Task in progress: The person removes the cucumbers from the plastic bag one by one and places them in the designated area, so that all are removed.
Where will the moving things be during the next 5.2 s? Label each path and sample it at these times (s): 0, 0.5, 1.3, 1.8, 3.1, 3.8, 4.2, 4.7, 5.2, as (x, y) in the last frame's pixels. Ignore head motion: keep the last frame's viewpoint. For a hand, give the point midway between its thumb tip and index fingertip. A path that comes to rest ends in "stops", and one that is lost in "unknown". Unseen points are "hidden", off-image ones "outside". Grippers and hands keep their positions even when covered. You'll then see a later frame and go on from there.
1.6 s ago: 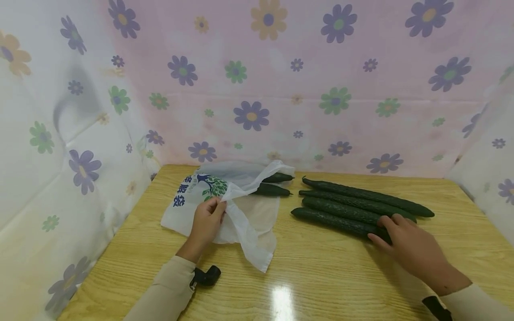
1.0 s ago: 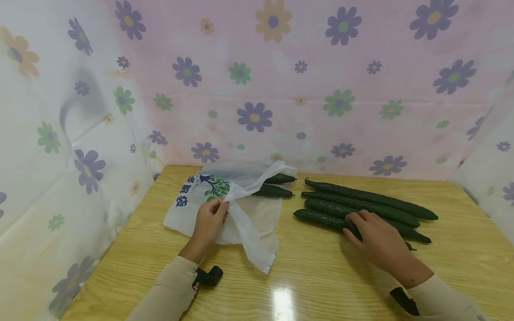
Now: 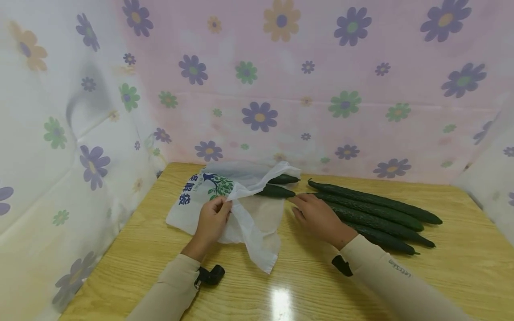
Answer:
long dark green cucumber: (271, 191) (271, 191) (270, 190) (261, 195) (261, 193) (261, 194) (261, 193) (260, 195) (265, 201)
right hand: (295, 207) (283, 197) (286, 197) (285, 200) (283, 194) (280, 195) (281, 193) (292, 196) (308, 205)

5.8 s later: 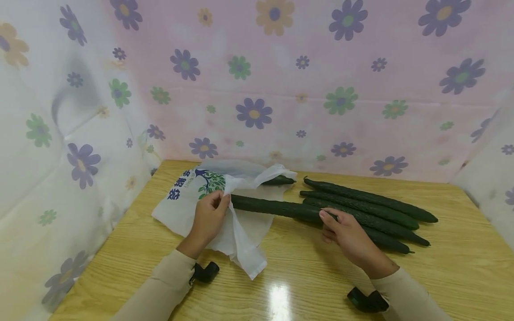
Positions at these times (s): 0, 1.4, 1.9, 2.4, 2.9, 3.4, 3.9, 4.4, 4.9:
long dark green cucumber: (275, 208) (337, 231) (347, 238) (357, 243) (354, 243) (352, 243) (353, 243) (327, 236) (327, 236)
right hand: (323, 216) (404, 249) (428, 261) (438, 266) unknown

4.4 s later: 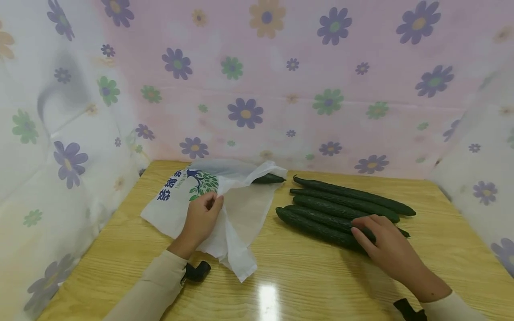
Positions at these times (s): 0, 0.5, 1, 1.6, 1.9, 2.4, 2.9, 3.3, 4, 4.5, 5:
long dark green cucumber: (266, 178) (266, 178) (266, 178) (266, 178) (266, 178) (260, 180) (255, 178) (257, 178) (255, 181) (253, 184) (248, 183)
right hand: (357, 229) (320, 220) (299, 208) (286, 193) (278, 188) (270, 182) (272, 177) (272, 177) (272, 180) (270, 182) (258, 190)

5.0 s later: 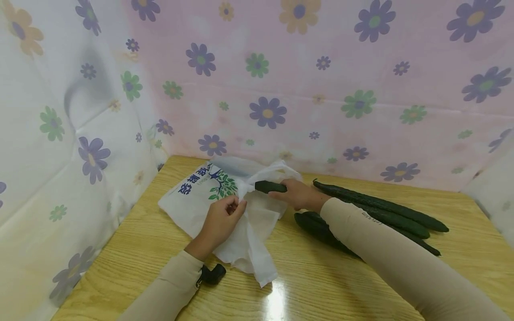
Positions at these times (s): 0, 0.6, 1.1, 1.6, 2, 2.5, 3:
white plastic bag with tree print: (238, 193) (235, 191) stops
long dark green cucumber: (267, 186) (261, 192) (264, 199) (278, 211) (297, 218) (316, 230) (338, 250)
right hand: (277, 194) (276, 195) (291, 211) (316, 221) (341, 231) (365, 244) (392, 266)

